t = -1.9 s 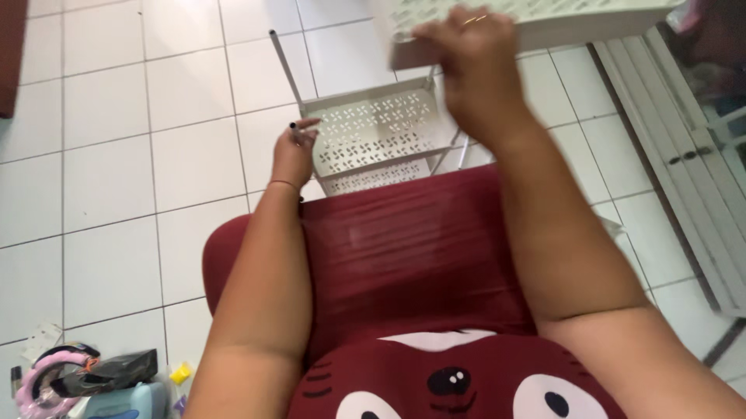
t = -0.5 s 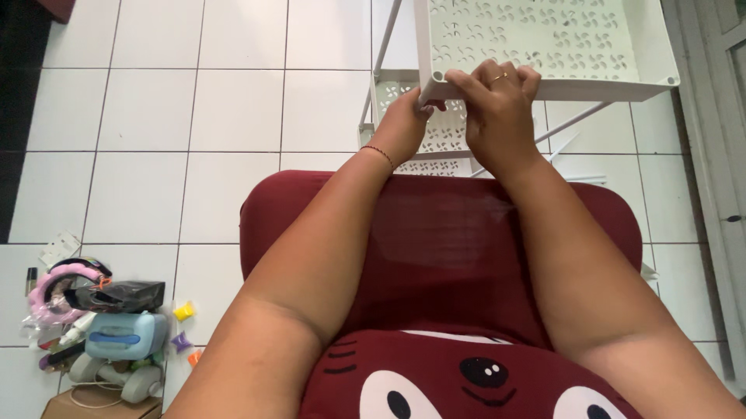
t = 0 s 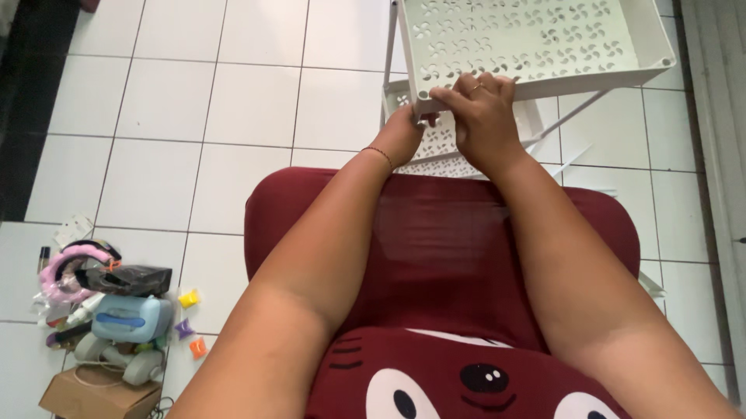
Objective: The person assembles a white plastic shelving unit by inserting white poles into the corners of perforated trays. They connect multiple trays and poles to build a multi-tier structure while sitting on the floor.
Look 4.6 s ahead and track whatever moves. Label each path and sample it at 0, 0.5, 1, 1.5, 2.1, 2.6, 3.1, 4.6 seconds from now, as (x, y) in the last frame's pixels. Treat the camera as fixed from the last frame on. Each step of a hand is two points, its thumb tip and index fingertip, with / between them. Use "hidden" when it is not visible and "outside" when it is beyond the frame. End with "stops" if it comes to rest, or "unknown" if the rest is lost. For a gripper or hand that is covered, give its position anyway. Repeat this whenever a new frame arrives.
white perforated tray: (527, 37) (533, 31) (544, 48) (588, 58) (584, 61) (574, 61) (541, 43) (543, 19)
white tiered shelving frame: (452, 126) (441, 120) (447, 132) (463, 145) (463, 147) (459, 147) (459, 92) (469, 104)
left hand: (420, 122)/(432, 122) (440, 153)/(442, 110) (416, 80)/(411, 42) (451, 104)/(458, 74) (450, 107)/(461, 84) (449, 108)/(454, 84) (476, 144)/(475, 133) (413, 78)/(384, 41)
right hand: (458, 103)/(434, 93) (491, 115)/(476, 111) (543, 109)/(518, 117) (472, 107)/(475, 68) (486, 107)/(472, 75) (482, 108)/(469, 79) (482, 115)/(496, 115) (535, 94)/(559, 50)

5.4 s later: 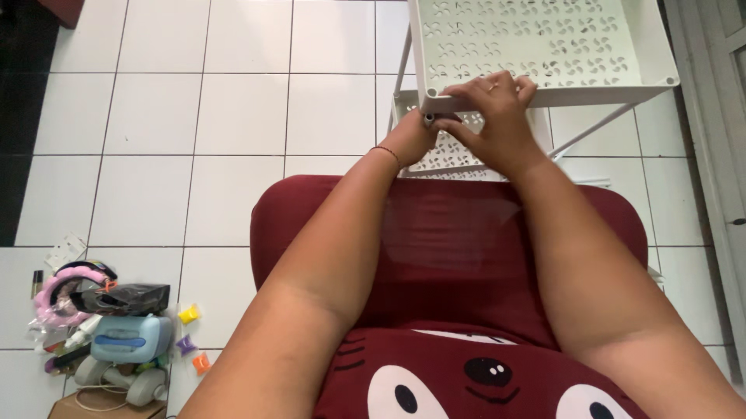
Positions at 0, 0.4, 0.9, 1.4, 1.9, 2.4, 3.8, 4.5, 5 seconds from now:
white perforated tray: (536, 41) (536, 47) (536, 44) (533, 46) (521, 50) (520, 43) (476, 38) (383, 46) (383, 54)
white tiered shelving frame: (460, 140) (456, 142) (454, 140) (451, 141) (435, 130) (458, 130) (441, 133) (441, 159) (441, 163)
left hand: (444, 114)/(447, 115) (449, 115)/(448, 119) (443, 115)/(441, 120) (438, 115)/(437, 119) (452, 169)/(444, 138) (425, 71)/(436, 63) (459, 74)/(372, 56) (413, 67)/(405, 52) (417, 69)/(407, 56)
right hand: (441, 123)/(452, 95) (446, 109)/(450, 105) (446, 109)/(449, 108) (446, 117)/(451, 116) (480, 126)/(500, 126) (572, 63)/(572, 54) (441, 133)/(441, 146) (442, 109)/(421, 101) (442, 106)/(428, 114)

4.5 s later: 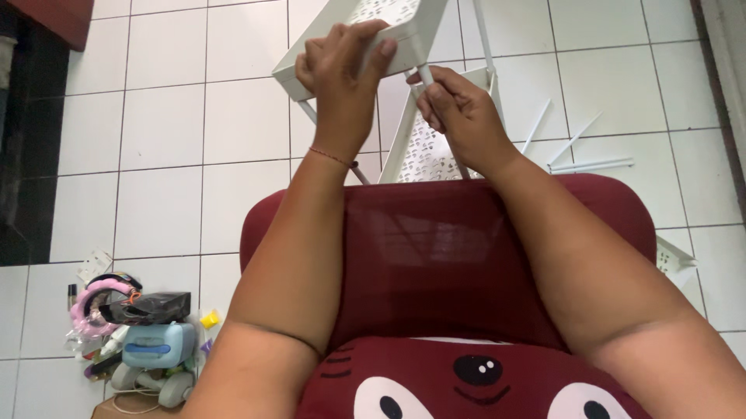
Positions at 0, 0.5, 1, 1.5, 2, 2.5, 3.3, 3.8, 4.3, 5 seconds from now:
white perforated tray: (361, 26) (362, 34) (353, 29) (356, 26) (415, 3) outside outside outside (633, 2) (619, 5)
white tiered shelving frame: (434, 140) (434, 144) (434, 138) (434, 134) (454, 135) (494, 101) (445, 103) stops
left hand: (394, 45)/(386, 30) (398, 47)/(388, 34) (403, 28)/(390, 17) (413, 25)/(400, 13) (441, 62)/outside (432, 76)/(437, 97) (480, 89)/(466, 94) (494, 89)/(488, 87) (486, 82)/(505, 40) (485, 85)/(506, 47)
right hand: (429, 86)/(408, 80) (429, 84)/(416, 93) (436, 61)/(424, 77) (442, 54)/(436, 77) (459, 50)/(452, 62) outside/(626, 13) (594, 28)/outside (625, 41)/(692, 6) (596, 35)/outside outside

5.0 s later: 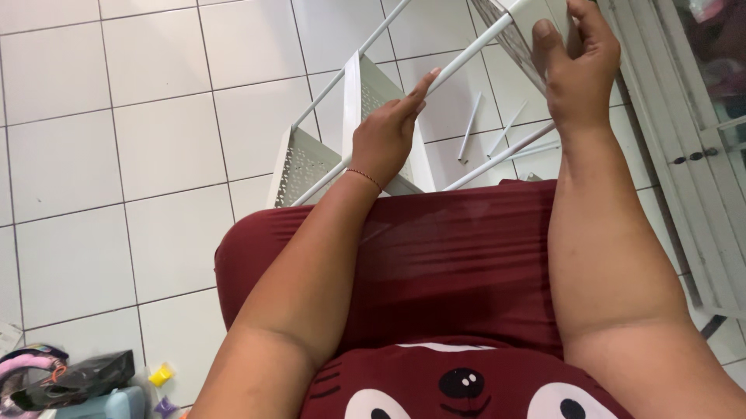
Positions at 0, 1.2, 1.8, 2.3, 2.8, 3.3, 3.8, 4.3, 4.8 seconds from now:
white perforated tray: (530, 29) (534, 35) (532, 35) (507, 40) (501, 37) (506, 76) (502, 75) (496, 73) (451, 54)
white tiered shelving frame: (385, 128) (388, 127) (390, 128) (372, 129) (350, 112) (345, 127) (347, 125) (345, 117) (320, 126)
left hand: (422, 107)/(436, 71) (421, 108)/(436, 72) (421, 105)/(426, 75) (357, 57)/(361, 83) (431, 115)/(422, 79) (397, 99)/(432, 69) (405, 102)/(432, 69) (408, 97)/(430, 66) (430, 84)/(423, 72)
right hand: (535, 21)/(548, 7) (540, 15)/(554, 1) (525, 27)/(547, 3) (555, 47)/(545, 47) (504, 35)/(503, 22) (515, 20)/(501, 36) (514, 25)/(509, 47) (507, 30)/(503, 52) (463, 51)/(450, 57)

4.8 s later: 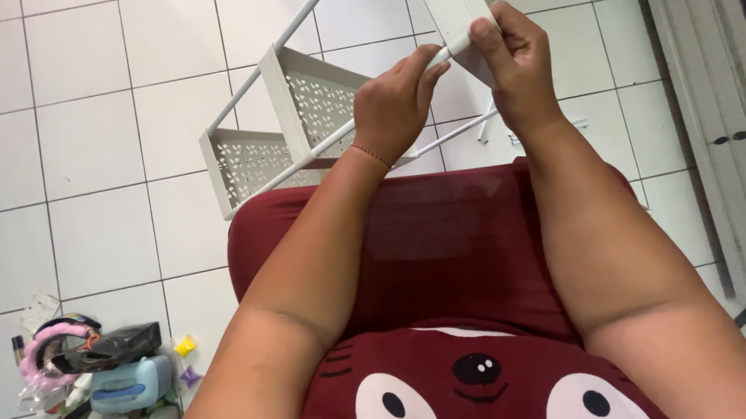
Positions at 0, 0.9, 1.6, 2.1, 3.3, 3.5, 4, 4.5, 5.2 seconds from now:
white perforated tray: (466, 29) (450, 28) (484, 23) outside (284, 6) (300, 3) (273, 28) (311, 45) (396, 36)
white tiered shelving frame: (326, 111) (318, 117) (377, 114) (410, 121) (404, 108) (413, 107) (399, 106) (325, 151) (394, 145)
left hand: (442, 63)/(435, 50) (443, 71)/(433, 67) (322, 8)/(333, 21) (229, 18)/(254, 15) (322, 45)/(277, 5) (353, 46)/(308, 6) (389, 74)/(369, 52) (442, 98)/(446, 93) (346, 54)/(331, 12)
right hand: (479, 25)/(465, 33) (456, 40)/(457, 44) outside (526, 15)/(506, 42) (387, 160)/(384, 149) (400, 147)/(387, 147) (417, 127)/(411, 127) (446, 93)/(429, 76) (491, 49)/outside

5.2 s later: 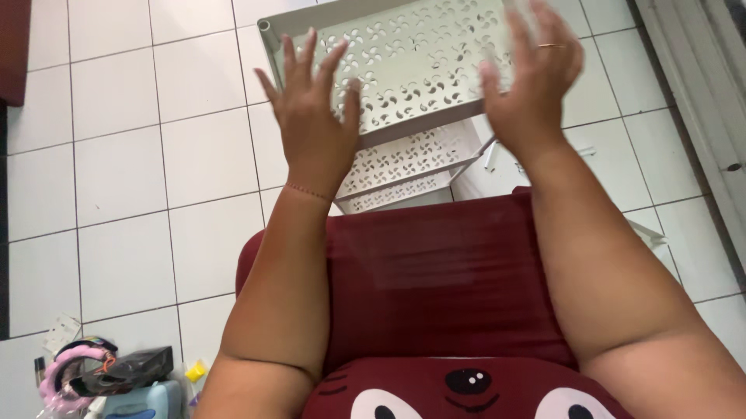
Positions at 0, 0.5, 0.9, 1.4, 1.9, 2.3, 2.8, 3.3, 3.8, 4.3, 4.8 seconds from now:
white perforated tray: (402, 64) (392, 68) (358, 91) (393, 79) (383, 80) (368, 77) (354, 82) (360, 83) (358, 79) (352, 79) (338, 62)
white tiered shelving frame: (402, 163) (405, 160) (382, 168) (455, 144) (459, 113) (446, 116) (438, 119) (438, 115) (437, 112) (440, 115) (358, 148)
white plastic pole: (586, 154) (586, 154) (586, 154) (586, 154) (586, 154) (586, 154) (586, 154) (527, 152) (524, 162) (526, 163) (575, 133)
white plastic pole: (585, 149) (585, 149) (585, 149) (585, 149) (585, 149) (585, 149) (585, 149) (526, 152) (529, 162) stops
left hand: (357, 81)/(343, 45) (356, 80)/(357, 52) (498, 153)/(514, 109) (483, 158)/(498, 143) (457, 180)/(454, 190) (434, 187)/(429, 190) (424, 185)/(416, 194) (425, 193)/(406, 170) (421, 186)/(399, 168) (424, 172)/(427, 185) (431, 158)/(441, 155)
right hand: (492, 73)/(511, 25) (443, 95)/(447, 57) unknown

